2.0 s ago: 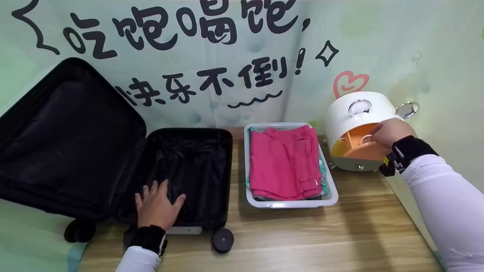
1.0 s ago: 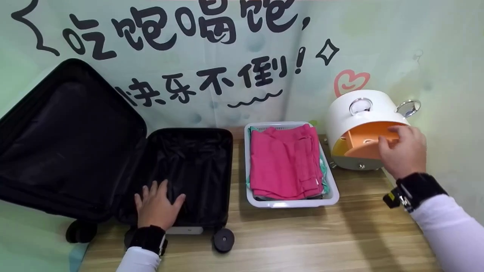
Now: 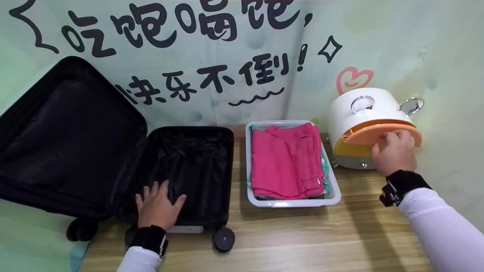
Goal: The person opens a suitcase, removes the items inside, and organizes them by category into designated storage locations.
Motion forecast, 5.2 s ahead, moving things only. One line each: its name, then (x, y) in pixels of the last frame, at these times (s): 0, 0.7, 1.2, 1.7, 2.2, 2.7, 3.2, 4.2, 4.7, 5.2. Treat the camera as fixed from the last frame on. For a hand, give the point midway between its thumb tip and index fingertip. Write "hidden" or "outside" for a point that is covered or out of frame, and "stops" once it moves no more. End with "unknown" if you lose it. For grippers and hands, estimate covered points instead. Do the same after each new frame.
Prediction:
yellow drawer: (352, 150) (352, 150) (371, 149) (371, 148) (376, 151) (380, 156) stops
right hand: (378, 137) (376, 133) (375, 146) (372, 144) (375, 152) (378, 159) (380, 159) (377, 156) (373, 155) (326, 150)

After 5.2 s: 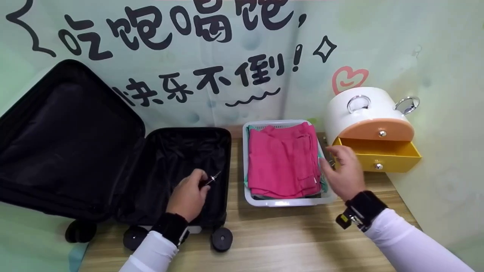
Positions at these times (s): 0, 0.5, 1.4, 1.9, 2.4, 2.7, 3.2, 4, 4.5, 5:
slim black cosmetic tube: (211, 179) (240, 182) (292, 159) (363, 143) (366, 149) (363, 149) (362, 151) hidden hidden hidden
left hand: (207, 177) (236, 180) (221, 178) (185, 180) unknown
right hand: (321, 149) (265, 168) (298, 156) (366, 138) (372, 144) (370, 144) (372, 143) (365, 159) (363, 156) (359, 150)

